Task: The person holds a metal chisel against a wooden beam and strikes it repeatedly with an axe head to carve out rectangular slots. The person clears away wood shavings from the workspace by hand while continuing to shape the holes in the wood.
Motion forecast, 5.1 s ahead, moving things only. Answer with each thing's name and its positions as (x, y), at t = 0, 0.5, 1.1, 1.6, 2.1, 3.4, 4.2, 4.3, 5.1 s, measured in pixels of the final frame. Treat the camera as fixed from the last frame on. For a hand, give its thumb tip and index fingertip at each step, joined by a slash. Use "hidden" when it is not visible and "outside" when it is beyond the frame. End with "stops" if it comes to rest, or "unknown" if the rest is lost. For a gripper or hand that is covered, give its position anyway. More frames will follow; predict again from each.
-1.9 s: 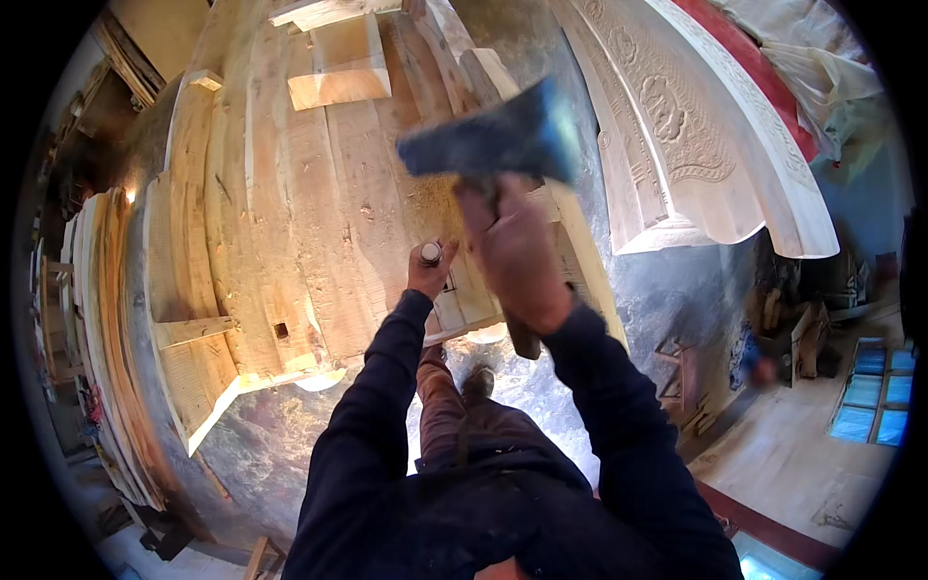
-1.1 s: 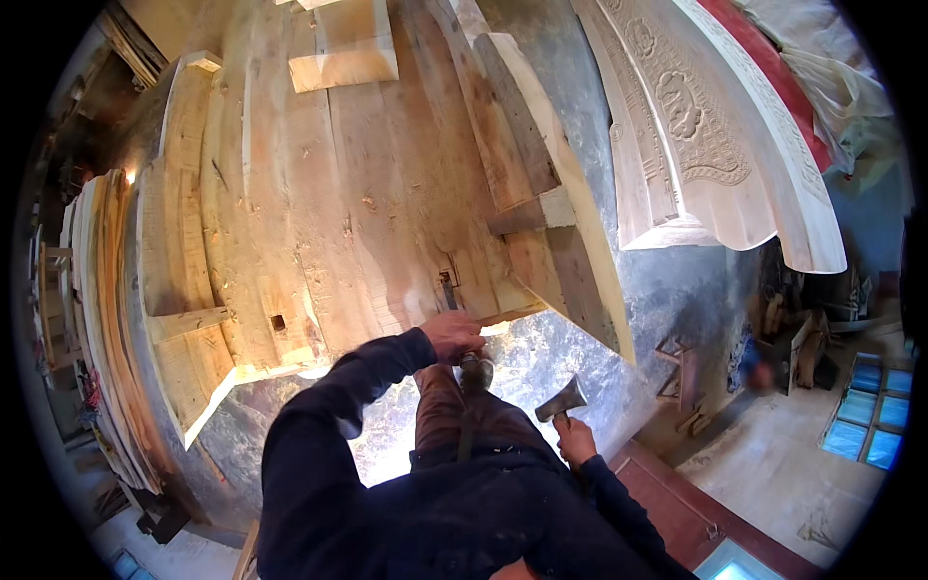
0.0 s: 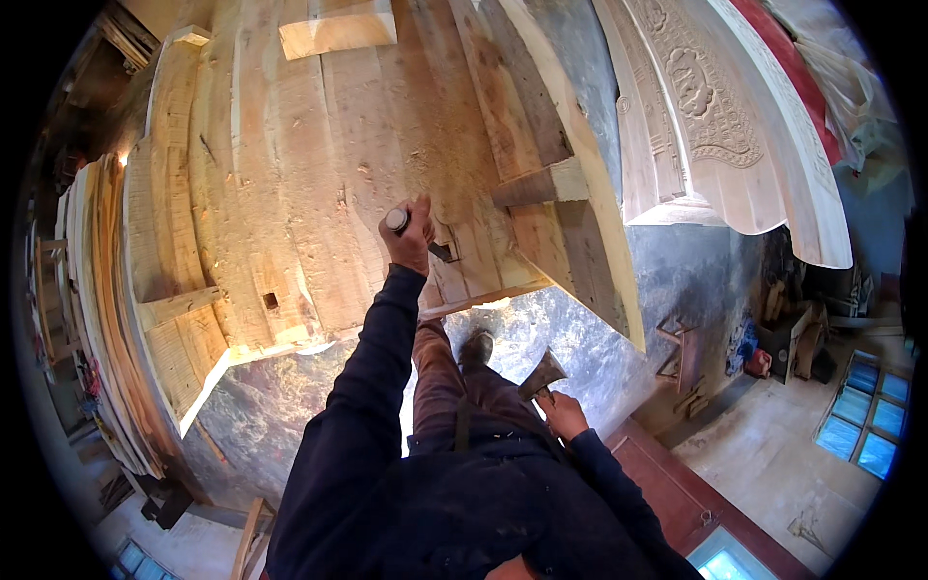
short wooden-handled axe: (542, 378) (532, 207) (429, 43) (456, 22) (468, 59) (531, 403) (536, 300) (541, 284) (654, 51)
metal chisel with round handle: (410, 229) (431, 204) (425, 213) (431, 216) (431, 223) (370, 240) (430, 206) (432, 211) (436, 223)
left hand: (424, 196)/(417, 220) (451, 181)/(447, 203) (448, 195)/(443, 214) (456, 208)/(449, 222) (455, 214)/(448, 226) (387, 206)/(386, 232) (453, 188)/(446, 212) (453, 191)/(447, 215) (465, 212)/(456, 224)
right hand: (539, 402)/(545, 406) (525, 257)/(522, 255) (434, 119)/(446, 121) (440, 140)/(461, 122) (436, 161)/(453, 163) (528, 426)/(540, 432) (537, 341)/(542, 343) (538, 325)/(542, 324) (549, 138)/(538, 154)

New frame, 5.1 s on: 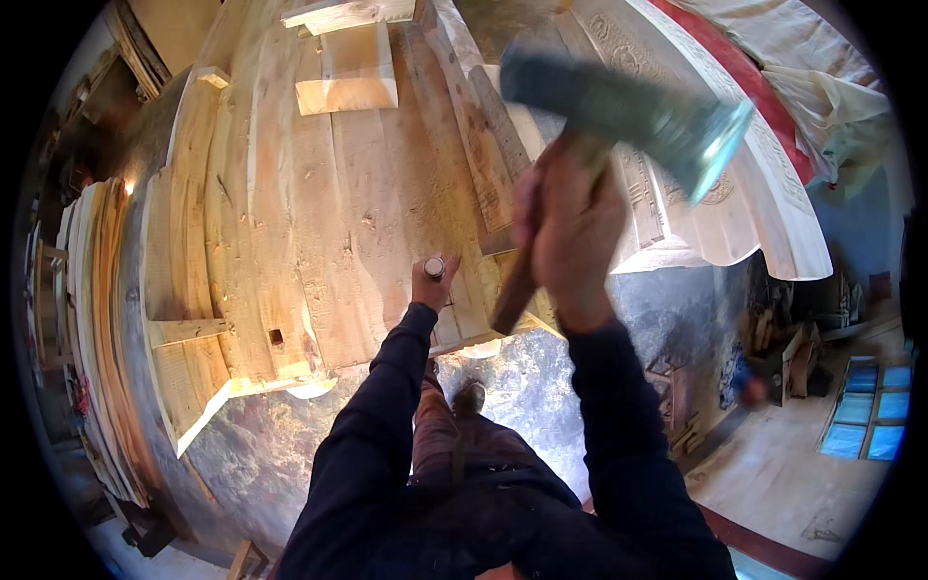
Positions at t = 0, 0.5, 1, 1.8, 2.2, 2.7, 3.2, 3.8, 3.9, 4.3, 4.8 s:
short wooden-handled axe: (602, 110) (527, 325) (536, 400) (531, 415) (526, 426) (524, 403) (517, 396) (519, 242) (487, 226) (555, 107) (536, 317)
metal chisel with round handle: (435, 268) (456, 317) (455, 328) (421, 259) (414, 357) (408, 274) (429, 253) (432, 261) (435, 255) (434, 253) (425, 241)
left hand: (461, 258)/(453, 270) (473, 293)/(463, 304) (483, 333)/(471, 341) (434, 250)/(420, 252) (422, 359)/(417, 357) (422, 244)/(413, 270) (450, 236)/(442, 256) (454, 249)/(453, 253) (453, 248)/(453, 248) (454, 241)/(445, 259) (440, 239)/(436, 248)
right hand: (525, 183)/(519, 197) (519, 365)/(527, 355) (532, 423)/(540, 429) (528, 443)/(531, 447) (523, 450)/(530, 451) (521, 427)/(532, 433) (517, 420)/(527, 426) (495, 273)/(500, 279) (473, 262)/(483, 264) (501, 166)/(499, 184) (528, 348)/(536, 348)

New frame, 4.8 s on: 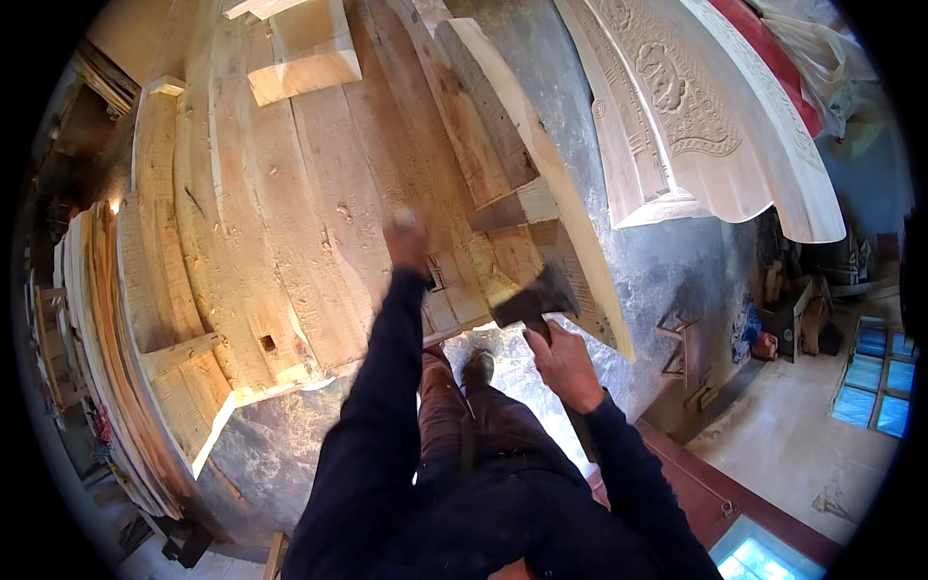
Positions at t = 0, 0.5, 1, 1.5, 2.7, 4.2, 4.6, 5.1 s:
short wooden-handled axe: (532, 303) (542, 358) (530, 343) (549, 220) (541, 311) (552, 221) (448, 236) (459, 276)
metal chisel with round handle: (406, 225) (403, 244) (407, 246) (419, 246) (408, 233) (409, 253) (408, 247) (406, 239)
left hand: (422, 220)/(418, 230) (411, 197)/(403, 222) (426, 226)/(423, 246) (439, 226)/(431, 249) (430, 215)/(427, 236) (430, 234)/(424, 256) (444, 242)/(442, 251) (439, 238)/(432, 242)
right hand: (526, 339)/(535, 336) (541, 388)/(550, 393) (531, 375)/(542, 372) (520, 279)/(525, 269) (544, 357)/(539, 341) (523, 283)/(525, 275) (459, 274)/(470, 265) (469, 313)/(478, 302)

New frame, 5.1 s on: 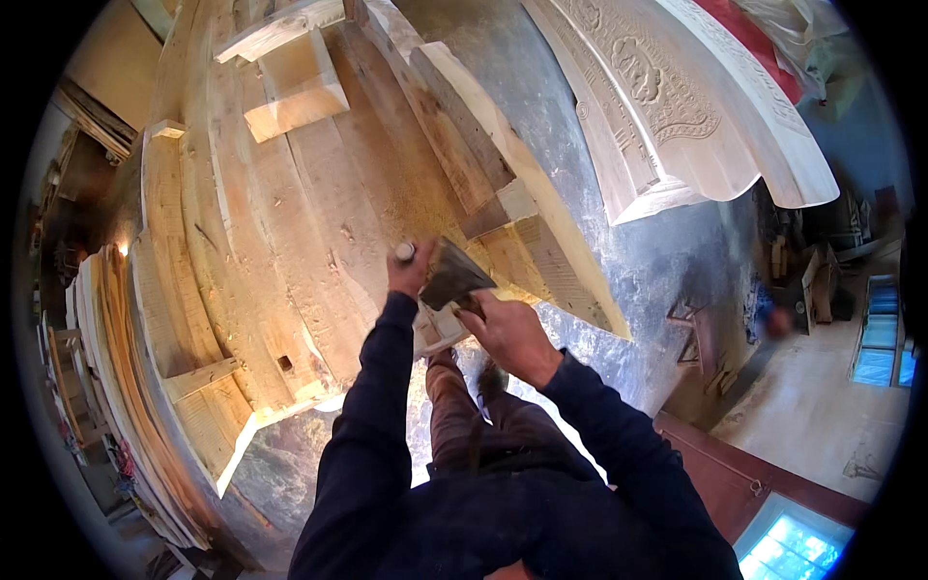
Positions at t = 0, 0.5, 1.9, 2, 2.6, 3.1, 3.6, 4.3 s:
short wooden-handled axe: (454, 278) (553, 361) (516, 341) (507, 316) (422, 251) (425, 254) (538, 316) (503, 251)
metal chisel with round handle: (406, 254) (440, 313) (414, 265) (412, 264) hidden hidden (427, 273) (416, 251)
left hand: (436, 249)/(430, 254) (454, 288)/(450, 301) (429, 244)/(430, 262) (429, 245)/(428, 262) (431, 238)/(434, 243) (437, 248)/(434, 253) (441, 260)/(437, 275) (430, 226)/(425, 244)
right hand: (467, 311)/(475, 300) (548, 390)/(554, 392) (520, 369)/(530, 364) (511, 348)/(518, 340) (441, 264)/(454, 256) (441, 265)/(454, 256) (536, 348)/(545, 353) (507, 297)/(512, 291)

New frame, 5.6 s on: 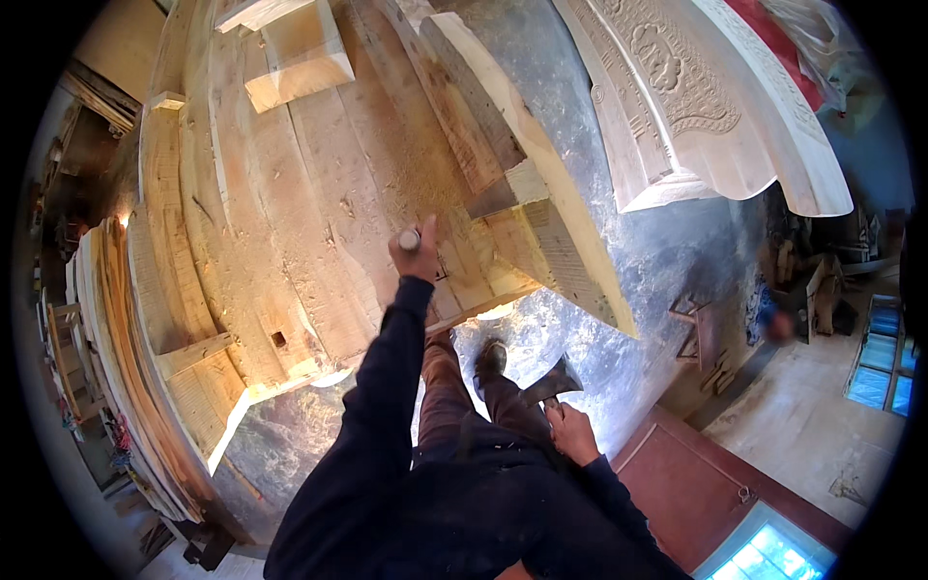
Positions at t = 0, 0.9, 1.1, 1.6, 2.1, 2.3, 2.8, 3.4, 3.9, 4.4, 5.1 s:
short wooden-handled axe: (550, 386) (546, 363) (545, 364) (508, 233) (482, 238) (480, 245) (504, 278) (480, 261) (424, 268) (508, 193) (454, 254)
metal chisel with round handle: (412, 242) (391, 250) (391, 247) (418, 243) (419, 254) (396, 215) (389, 245) (403, 243) (409, 247) (415, 251) (415, 256)
left hand: (421, 211)/(418, 228) (385, 204)/(382, 229) (407, 222)/(404, 244) (429, 226)/(424, 244) (435, 238)/(431, 243) (416, 194)/(412, 207) (385, 198)/(383, 217) (423, 232)/(420, 242) (429, 250)/(426, 240) (436, 236)/(427, 249) (440, 258)/(435, 259)
right hand: (548, 409)/(554, 422) (548, 392)/(555, 396) (545, 392)/(555, 393) (488, 292)/(497, 277) (463, 279)/(464, 259) (463, 288)/(470, 277) (487, 313)/(499, 309) (471, 305)/(487, 300) (440, 295)/(452, 284) (446, 250)/(454, 247) (462, 303)/(474, 297)

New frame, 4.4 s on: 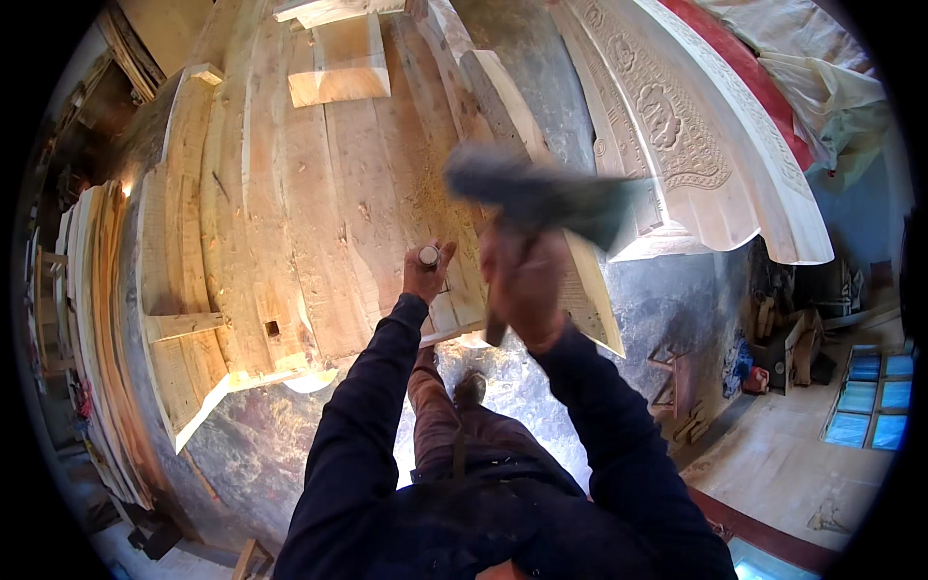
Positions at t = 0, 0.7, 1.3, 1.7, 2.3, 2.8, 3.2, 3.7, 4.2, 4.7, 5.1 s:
short wooden-handled axe: (536, 199) (472, 257) (537, 388) (542, 392) (533, 393) (492, 282) (457, 253) (460, 233) (456, 220) (444, 258) (556, 355)
metal chisel with round handle: (429, 258) (427, 263) (418, 253) (410, 258) (406, 255) (414, 259) (421, 257) (430, 255) (428, 254) stops
left hand: (450, 247)/(440, 259) (451, 269)/(445, 269) (414, 195)/(414, 210) (420, 203)/(404, 228) (409, 217)/(403, 243) (431, 245)/(425, 255) (442, 254)/(445, 252) (453, 249)/(445, 257) (445, 248)/(442, 251) (448, 268)/(447, 262) (443, 228)/(437, 252)
right hand: (479, 238)/(484, 239) (474, 302)/(484, 300) (534, 408)/(545, 408) (537, 412)/(547, 416) (532, 414)/(543, 417) (486, 317)/(496, 316) (462, 280)/(470, 270) (476, 258)/(485, 261) (453, 256)/(462, 245) (453, 279)/(465, 274) (547, 385)/(552, 383)

